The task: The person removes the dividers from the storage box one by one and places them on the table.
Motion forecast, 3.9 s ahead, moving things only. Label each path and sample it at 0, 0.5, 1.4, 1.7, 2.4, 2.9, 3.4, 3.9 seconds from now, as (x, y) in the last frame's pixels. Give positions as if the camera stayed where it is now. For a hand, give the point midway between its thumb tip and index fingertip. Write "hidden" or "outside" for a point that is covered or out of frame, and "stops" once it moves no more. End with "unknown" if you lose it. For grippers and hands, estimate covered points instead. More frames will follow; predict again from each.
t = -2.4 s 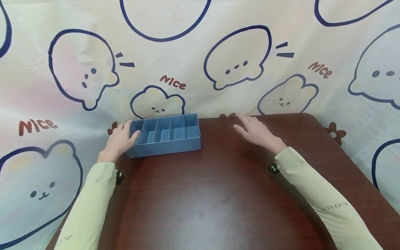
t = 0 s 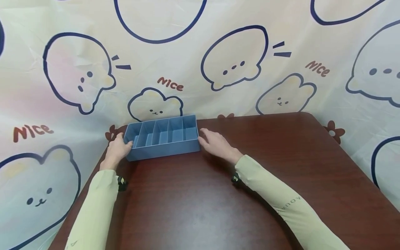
blue storage box: (162, 138) (162, 139) (164, 140) (165, 140) (167, 141) (168, 141) (171, 141) (173, 140)
blue plastic divider: (183, 129) (183, 129) (185, 130) (186, 131) (188, 131) (188, 131) (191, 131) (193, 131)
left hand: (121, 137) (119, 139) (121, 140) (121, 140) (124, 137) (125, 137) (127, 137) (129, 136)

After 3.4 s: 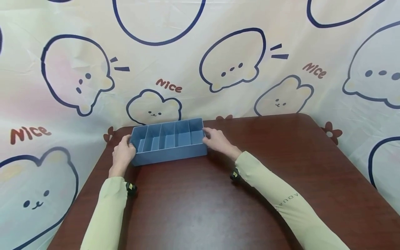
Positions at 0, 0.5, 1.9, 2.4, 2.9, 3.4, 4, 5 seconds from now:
blue storage box: (169, 142) (172, 141) (176, 141) (178, 140) (181, 139) (183, 139) (186, 138) (190, 137)
blue plastic divider: (190, 133) (192, 132) (197, 132) (199, 131) (201, 130) (203, 130) (205, 129) (209, 129)
left hand: (125, 139) (128, 138) (133, 137) (136, 136) (138, 135) (141, 134) (144, 134) (149, 134)
right hand: (199, 133) (201, 133) (205, 132) (208, 132) (210, 132) (212, 131) (215, 131) (220, 130)

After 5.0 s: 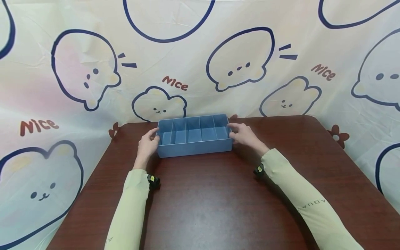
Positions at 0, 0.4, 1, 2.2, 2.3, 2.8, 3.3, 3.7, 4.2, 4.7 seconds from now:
blue storage box: (194, 135) (197, 135) (200, 135) (204, 134) (205, 134) (206, 134) (208, 133) (210, 134) (212, 133) (214, 133)
blue plastic divider: (214, 128) (217, 128) (219, 127) (224, 127) (224, 127) (226, 127) (228, 126) (229, 126) (231, 126) (233, 126)
left hand: (154, 131) (156, 131) (159, 131) (164, 129) (165, 129) (166, 128) (168, 128) (170, 128) (171, 127) (174, 128)
right hand: (225, 129) (227, 129) (230, 129) (235, 129) (235, 129) (237, 129) (239, 128) (241, 128) (243, 128) (244, 128)

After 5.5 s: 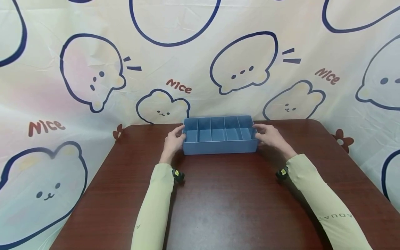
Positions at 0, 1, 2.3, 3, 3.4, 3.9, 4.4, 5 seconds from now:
right hand: (251, 131) (254, 130) (251, 118) (245, 120) (243, 122) (240, 123) (239, 125) (237, 128)

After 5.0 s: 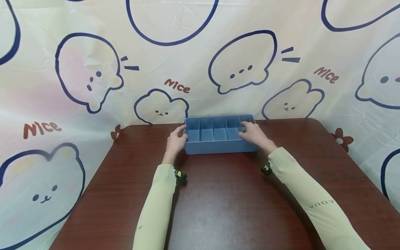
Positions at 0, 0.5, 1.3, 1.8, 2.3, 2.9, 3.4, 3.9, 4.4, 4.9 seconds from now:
blue plastic divider: (241, 127) (241, 128) (241, 126) (241, 125) (243, 123) (244, 120) (246, 117) (251, 114) (256, 113) (264, 115)
right hand: (236, 128) (237, 128) (238, 125) (239, 123) (240, 119) (242, 115) (246, 111) (254, 109) (260, 109) (267, 109)

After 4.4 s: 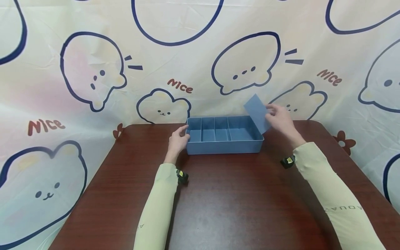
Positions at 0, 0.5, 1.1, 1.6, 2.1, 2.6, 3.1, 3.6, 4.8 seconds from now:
blue plastic divider: (259, 114) (266, 116) (275, 121) (279, 122) (283, 127) (286, 131) (289, 138) (291, 141) (292, 145)
right hand: (263, 110) (270, 110) (279, 114) (282, 115) (285, 119) (289, 124) (291, 131) (293, 135) (294, 141)

